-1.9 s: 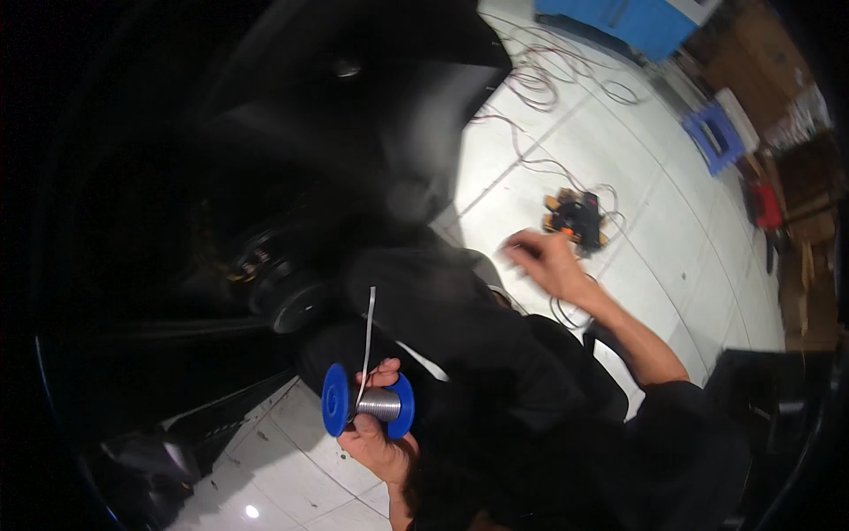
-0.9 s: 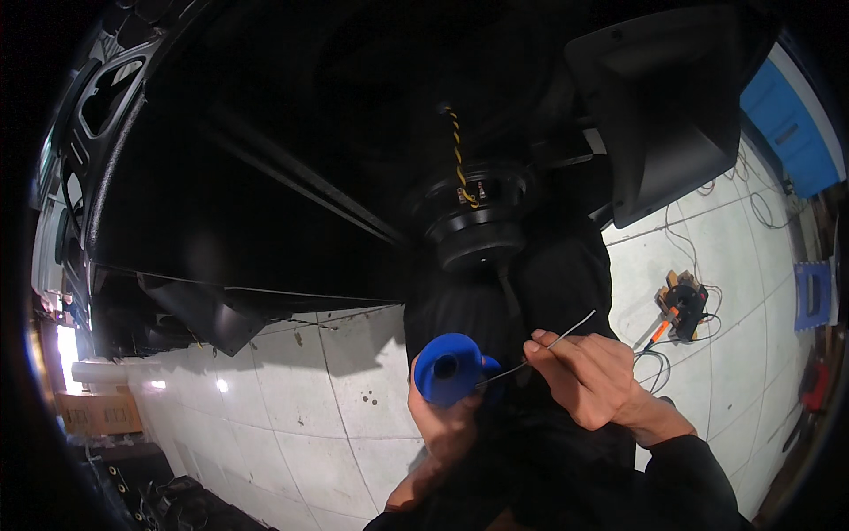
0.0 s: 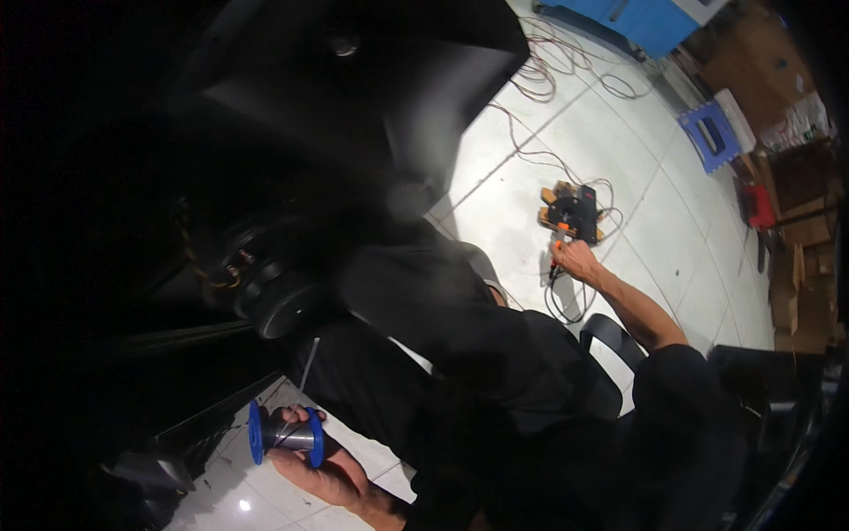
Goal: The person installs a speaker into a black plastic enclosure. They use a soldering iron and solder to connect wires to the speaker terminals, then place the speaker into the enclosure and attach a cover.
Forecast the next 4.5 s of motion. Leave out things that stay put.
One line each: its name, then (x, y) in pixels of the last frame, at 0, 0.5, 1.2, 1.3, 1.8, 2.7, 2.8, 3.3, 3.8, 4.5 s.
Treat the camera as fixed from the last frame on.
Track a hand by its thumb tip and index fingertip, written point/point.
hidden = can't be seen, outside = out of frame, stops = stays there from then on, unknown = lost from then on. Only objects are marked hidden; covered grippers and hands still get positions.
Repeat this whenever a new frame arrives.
blue spool of solder wire: (287, 435) (282, 437) (329, 381) (331, 379) (346, 369) (353, 363) stops
orange and grey soldering iron: (561, 236) (590, 245) (419, 255) (417, 253) (410, 242) (403, 244) stops
left hand: (272, 460)/(273, 415) (272, 460)/(264, 410) (335, 386)/(298, 371) (338, 383)/(302, 369) (361, 370)/(327, 371) (367, 362)/(337, 368) stops
right hand: (560, 259)/(559, 249) (616, 271)/(610, 253) (488, 276)/(461, 242) (486, 275)/(460, 242) (472, 271)/(454, 233) (463, 273)/(447, 234) stops

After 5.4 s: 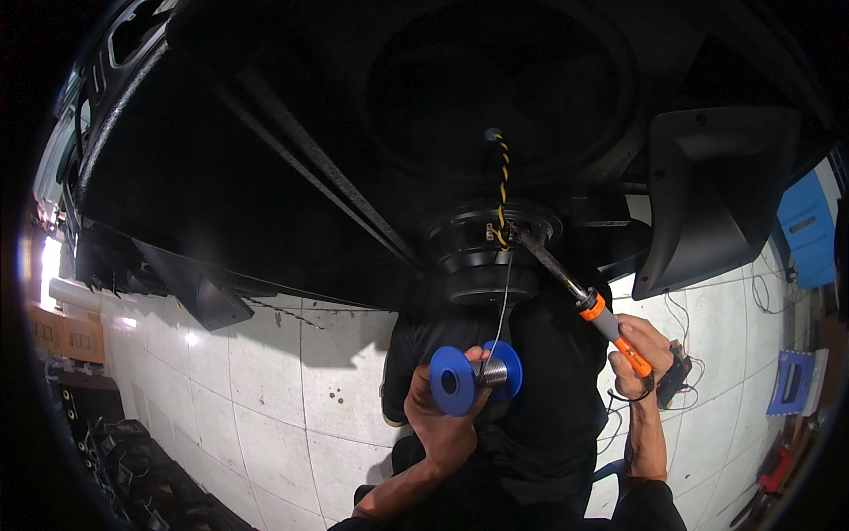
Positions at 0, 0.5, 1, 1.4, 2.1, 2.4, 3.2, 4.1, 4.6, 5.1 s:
blue spool of solder wire: (475, 376) (467, 386) (430, 378) (416, 366) (413, 337) (426, 331) (430, 331) stops
orange and grey soldering iron: (593, 307) (610, 316) (638, 335) (595, 395) (631, 290) (640, 277) (641, 269) (638, 261) (641, 258) (643, 253)
left hand: (484, 379)/(464, 361) (477, 388)/(451, 373) (433, 380)/(414, 361) (413, 372)/(405, 346) (408, 344)/(403, 303) (422, 337)/(418, 299) (430, 340)/(420, 299) (433, 338)/(424, 302) stops
right hand: (603, 357)/(613, 325) (618, 370)/(631, 332) (638, 397)/(656, 357) (602, 445)/(626, 414) (658, 359)/(664, 310) (676, 340)/(675, 289) (683, 325)/(681, 274) (687, 315)/(683, 265) (688, 314)/(685, 259) (697, 299)/(686, 252)

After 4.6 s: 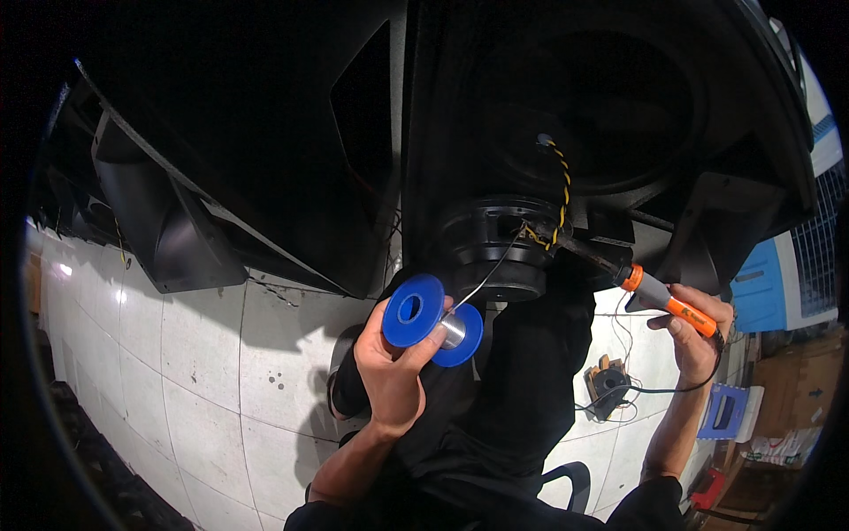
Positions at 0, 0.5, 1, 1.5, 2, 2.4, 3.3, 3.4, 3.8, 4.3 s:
right hand: (669, 328)/(669, 284) (678, 316)/(670, 278) (681, 302)/(672, 266) (686, 300)/(675, 260) stops

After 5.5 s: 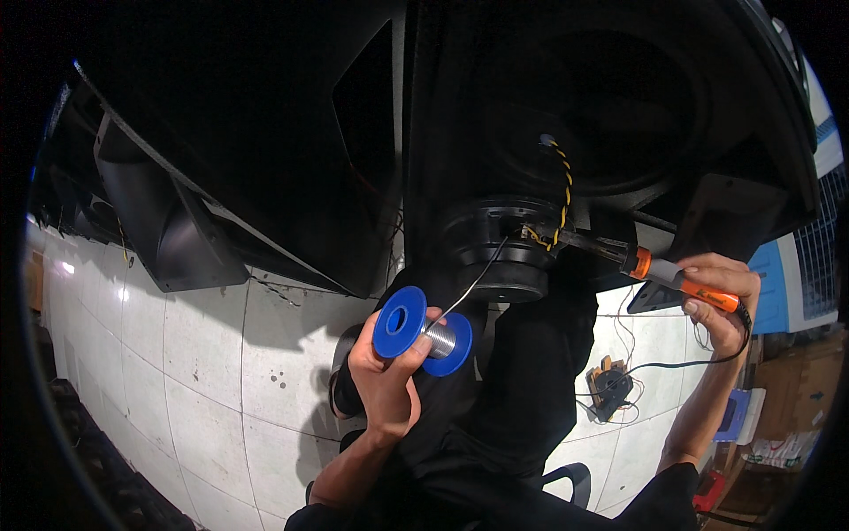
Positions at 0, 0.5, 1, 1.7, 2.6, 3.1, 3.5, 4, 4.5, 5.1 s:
blue spool of solder wire: (422, 333) (422, 333) (422, 333) (421, 337) (334, 337) (296, 334) (302, 357) (292, 346) (293, 347) (304, 346)
orange and grey soldering iron: (641, 264) (640, 263) (640, 263) (655, 261) (670, 399) (620, 409) (605, 396) (597, 393) (597, 396) (596, 401)
left hand: (427, 341)/(411, 304) (429, 342)/(412, 304) (424, 341)/(412, 302) (420, 344)/(409, 302) (304, 340)/(315, 309) (270, 339)/(277, 309) (282, 361)/(289, 341) (277, 343)/(281, 336) (288, 342)/(286, 342) (310, 343)/(297, 346)
right hand: (686, 312)/(681, 274) (685, 312)/(681, 273) (684, 310)/(680, 274) (700, 314)/(695, 270) (701, 426)/(696, 404) (626, 414)/(626, 412) (600, 403)/(609, 390) (592, 406)/(591, 399) (598, 379)/(620, 359) (444, 289)/(551, 273)

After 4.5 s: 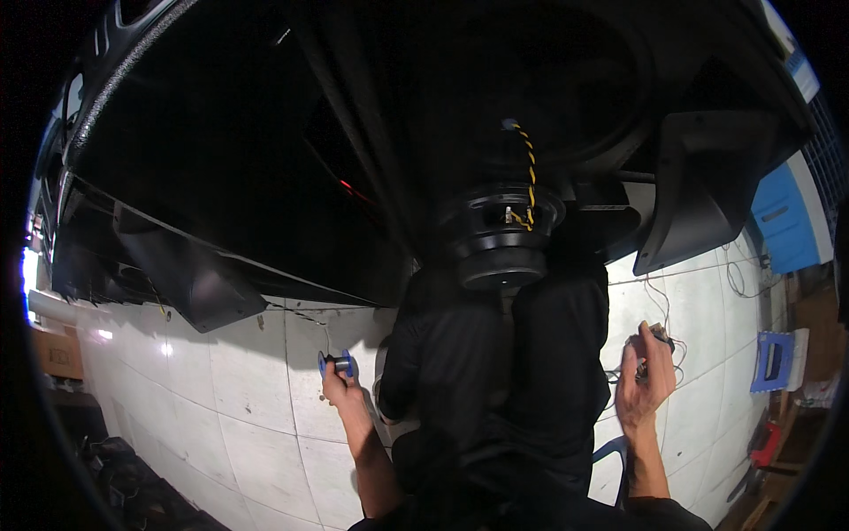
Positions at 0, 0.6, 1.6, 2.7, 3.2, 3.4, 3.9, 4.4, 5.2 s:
blue spool of solder wire: (337, 364) (348, 361) (349, 367) (349, 375) (359, 376) stops
small round black speaker driver: (503, 239) (501, 246) (479, 315) (489, 334) (484, 329) (455, 320) (497, 319) (495, 322) (504, 246)
left hand: (331, 360)/(330, 361) (353, 358)/(341, 363) (361, 363)/(345, 369) (358, 378)/(339, 377) (355, 365)/(339, 349) (360, 387)/(370, 334) (390, 293)/(448, 278) (395, 274)/(442, 264) (331, 244)/(383, 289)
right hand: (626, 348)/(644, 325) (455, 285)/(552, 251) (481, 368)/(528, 263) (493, 390)/(505, 270) (484, 383)/(516, 261) (465, 376)/(524, 259) (509, 381)/(522, 247) (551, 324)/(524, 229) (600, 264)/(582, 232)

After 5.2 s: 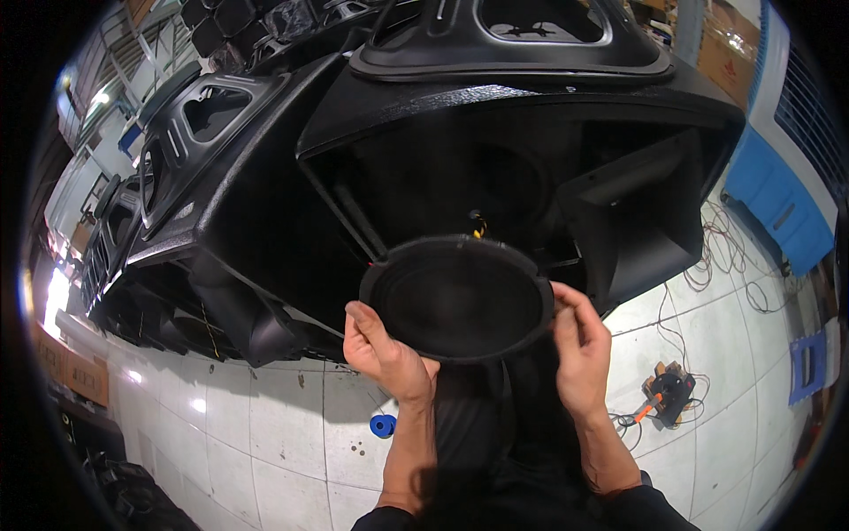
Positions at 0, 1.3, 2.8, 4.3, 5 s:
small round black speaker driver: (458, 299) (466, 221) stops
left hand: (350, 301)/(385, 333) (429, 199)/(401, 171) (492, 297)/(475, 238) outside outside
right hand: (545, 306)/(534, 284) (462, 267)/(450, 291) (633, 264)/(641, 249) outside/(591, 21) outside/(585, 19)

